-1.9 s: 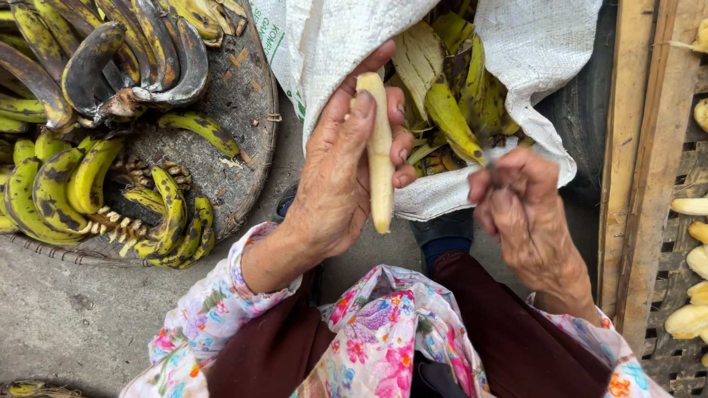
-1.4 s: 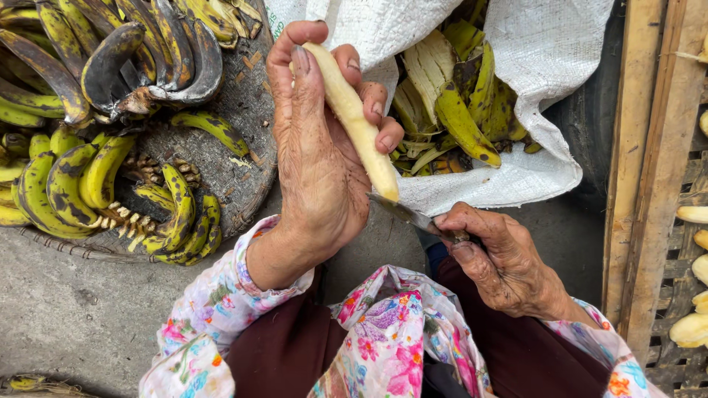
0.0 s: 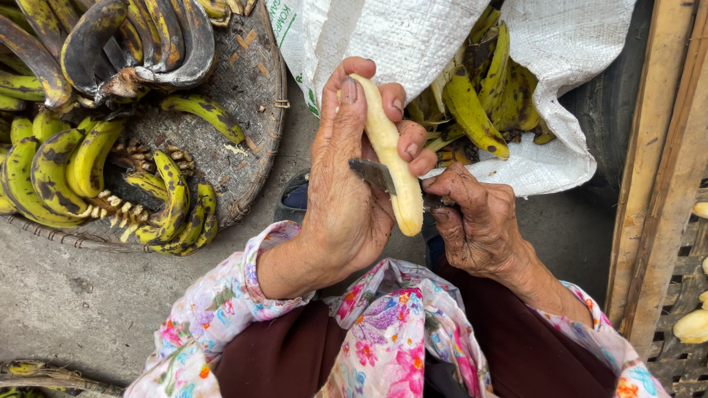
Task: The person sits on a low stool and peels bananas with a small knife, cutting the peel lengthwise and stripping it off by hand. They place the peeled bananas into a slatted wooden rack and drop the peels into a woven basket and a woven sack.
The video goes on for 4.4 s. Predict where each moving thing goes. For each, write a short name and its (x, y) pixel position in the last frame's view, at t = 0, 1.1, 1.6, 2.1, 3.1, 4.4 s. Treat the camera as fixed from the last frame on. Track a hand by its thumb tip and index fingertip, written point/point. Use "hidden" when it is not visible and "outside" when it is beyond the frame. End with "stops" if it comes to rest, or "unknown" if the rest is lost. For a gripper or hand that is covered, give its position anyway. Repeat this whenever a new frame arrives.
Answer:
dark-bladed knife: (382, 177) (426, 141) (509, 226) hidden hidden (561, 162)
peeled banana: (389, 155) (389, 171) (479, 221) hidden hidden hidden
spotted banana: hidden hidden hidden (160, 185) (176, 178) (211, 203)
small bunch of spotted bananas: (177, 212) (177, 212) (177, 212) (177, 212) (184, 203) (184, 144)
left hand: (345, 91)/(368, 75) (417, 150)/(407, 108) (447, 229)/(475, 153) (104, 126)/(62, 103) (144, 212)/(156, 194) (210, 199)/(180, 161)
right hand: (430, 205)/(434, 181) (457, 185)/(488, 147) (488, 239)/(498, 202) unknown

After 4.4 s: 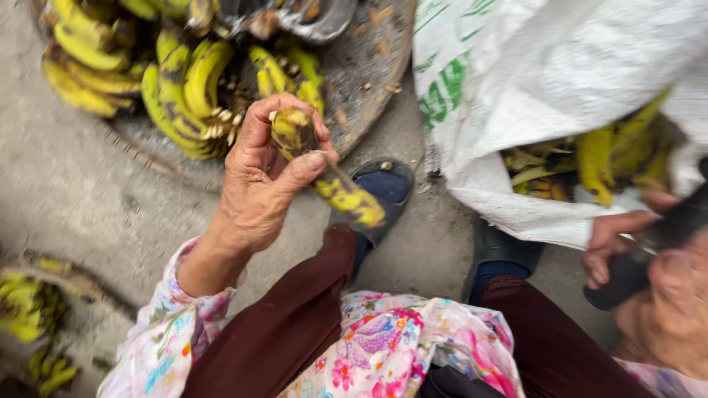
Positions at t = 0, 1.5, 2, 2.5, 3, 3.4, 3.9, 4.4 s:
dark-bladed knife: (664, 234) (543, 196) (656, 181) (705, 175) (561, 184) (587, 197) outside (685, 164)
spotted banana: (326, 171) (558, 233) (531, 192) (547, 101) (582, 172) (577, 187) (563, 219) (557, 219)
spotted banana peel: hidden hidden hidden hidden hidden hidden (597, 205) (578, 228)
left hand: (319, 166)/(305, 123) (546, 289)/(575, 189) (550, 226)/(541, 186) (452, 82)/(467, 47) (566, 189)/(565, 142) (575, 218)/(578, 150) (565, 244)/(595, 171) (564, 247)/(603, 163)
right hand: (655, 253)/(625, 224) (604, 282)/(595, 232) (655, 253)/(638, 217) (667, 238)/(683, 188) (555, 254)/(593, 200) (566, 220)/(594, 205) (634, 217)/(631, 200) (554, 245)/(566, 207)

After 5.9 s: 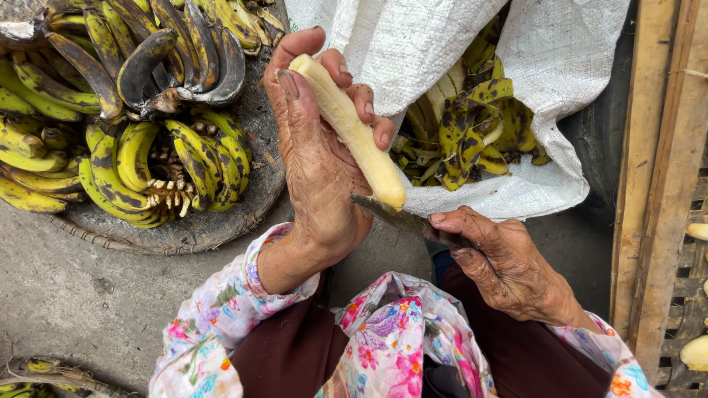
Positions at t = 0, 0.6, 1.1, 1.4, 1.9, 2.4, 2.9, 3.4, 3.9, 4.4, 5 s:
dark-bladed knife: (409, 221) (381, 205) (378, 195) (380, 184) (361, 141) (487, 131) (646, 298) (587, 240) (534, 187) (393, 184) (468, 135)
spotted banana: (352, 133) (381, 167) (396, 177) (408, 193) (410, 196) (408, 203) hidden hidden hidden hidden hidden
spotted banana: (194, 160) (194, 160) (194, 160) (194, 160) (194, 160) (194, 160) (194, 160) (166, 161) (247, 156) (404, 175) (422, 212)
left hand: (284, 82)/(315, 52) (322, 108)/(357, 104) (342, 104)/(369, 118) (360, 117)/(395, 125) (333, 132)/(388, 142) (417, 170)/(411, 138) (348, 165)/(327, 113) (192, 166)/(162, 151) (238, 150)/(243, 123) (410, 200)/(409, 163) (447, 235)/(423, 180)
right hand: (454, 250)/(439, 220) (441, 233)/(435, 205) (439, 226)/(442, 200) (435, 216)/(440, 190) (436, 204)/(436, 175) (466, 210)/(505, 160) (641, 237)/(621, 213) (646, 244)/(623, 206) (535, 214)/(524, 161) (447, 218)/(451, 157) (494, 181)/(467, 142)

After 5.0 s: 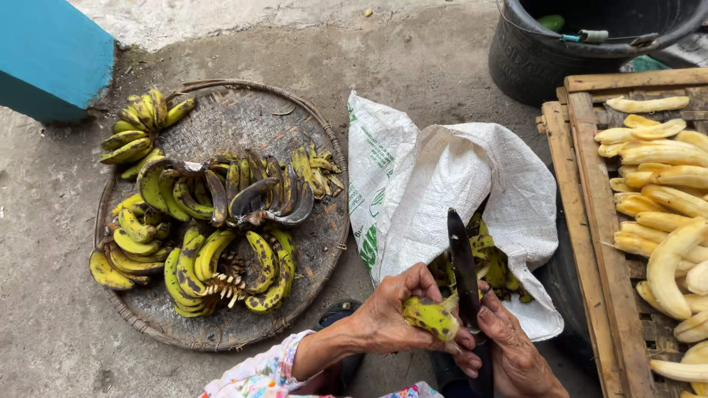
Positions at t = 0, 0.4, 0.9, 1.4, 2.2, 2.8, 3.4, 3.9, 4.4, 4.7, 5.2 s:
dark-bladed knife: (465, 276) (518, 280) (471, 314) (481, 278) (511, 269) (526, 269) (502, 272) (502, 311) (569, 267) (436, 333) (404, 338)
spotted banana: (429, 317) (399, 254) (435, 275) (439, 286) (432, 286) (428, 278) (434, 293) (447, 312) (408, 264) (398, 261) (394, 251)
spotted banana peel: hidden hidden hidden hidden (463, 290) (457, 283) (465, 294) (479, 320) (507, 288) (458, 269) (458, 269)
left hand: (448, 344)/(431, 300) (381, 243)/(391, 232) (425, 277)/(422, 248) (427, 279)/(428, 260) (441, 301)/(434, 251) (436, 306)/(423, 250) (440, 306)/(440, 250) (442, 335)/(462, 290) (408, 260)/(406, 226) (379, 239)/(395, 212) (332, 228)/(385, 211)
right hand: (486, 314)/(465, 283) (532, 305)/(511, 289) (451, 328)/(456, 292) (463, 307)/(459, 303) (484, 314)/(479, 297) (467, 323)/(480, 303) (472, 329)/(478, 289) (461, 331)/(469, 311) (519, 300)/(528, 283) (473, 363)/(463, 337) (451, 366)/(441, 339)

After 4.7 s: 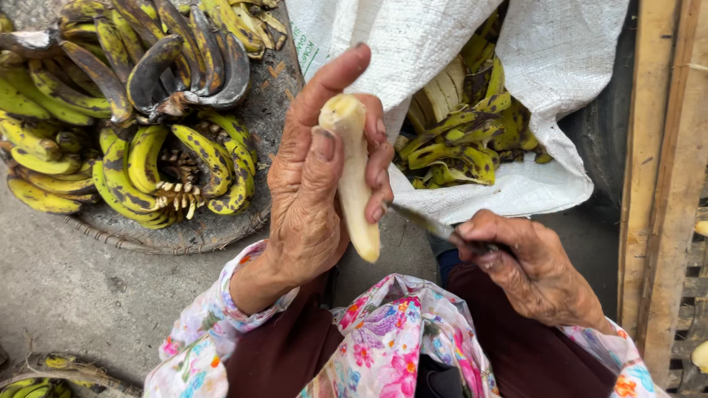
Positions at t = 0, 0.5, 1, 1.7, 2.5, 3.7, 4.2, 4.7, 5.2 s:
dark-bladed knife: (431, 224) (392, 231) (372, 213) (374, 212) (371, 149) outside outside (542, 205) (403, 175)
spotted banana: (353, 175) (354, 147) (379, 160) (394, 190) (418, 199) outside hidden hidden hidden
spotted banana: (210, 155) (210, 155) (210, 155) (210, 155) (210, 155) (210, 155) (210, 155) (115, 181) (359, 185)
left hand: (320, 129)/(352, 62) (239, 119)/(341, 61) (267, 125)/(366, 76) (360, 113)/(385, 124) (338, 122)/(394, 147) (291, 194)/(305, 132) (227, 174)/(179, 142) (90, 165)/(108, 143) (362, 187)/(367, 152)
right hand: (477, 253)/(467, 226) (450, 252)/(438, 229) (431, 228)/(430, 211) (430, 233)/(431, 211) (428, 198)/(440, 178) outside unknown

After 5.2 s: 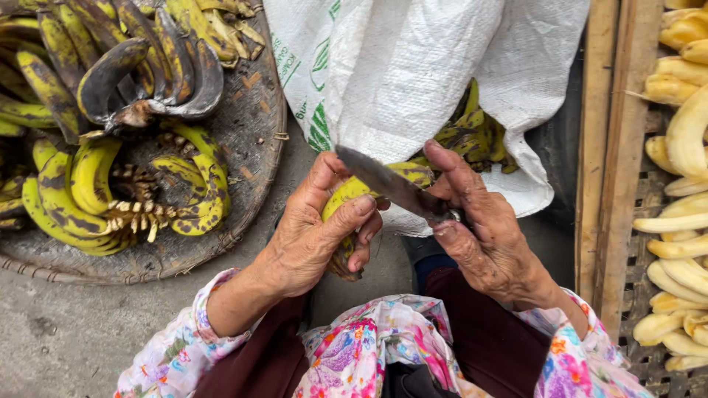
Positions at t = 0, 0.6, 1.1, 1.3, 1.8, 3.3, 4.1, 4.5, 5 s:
dark-bladed knife: (398, 188) (432, 145) (462, 153) (553, 150) (468, 207) (504, 130) (448, 173) (383, 213) (354, 209)
spotted banana: (360, 199) (418, 199) (396, 222) (356, 173) (411, 175) (407, 199) (342, 133) (336, 132) (357, 157)
spotted banana peel: hidden hidden hidden hidden (452, 178) (474, 143) (468, 163) (447, 176) (447, 176)
left hand: (365, 200)/(365, 167) (419, 222)/(408, 181) (432, 230)/(402, 190) (349, 176)/(360, 155) (417, 189)/(397, 154) (420, 192)/(426, 134) (300, 108)/(293, 54) (286, 93)/(304, 59) (306, 114)/(338, 95)
right hand: (442, 227)/(443, 151) (464, 215)/(449, 174) (482, 208)/(448, 188) (543, 212)/(504, 189) (444, 222)/(457, 179) (475, 173)/(491, 145) (467, 210)/(476, 168) (432, 245)/(416, 218) (418, 232)/(412, 208)

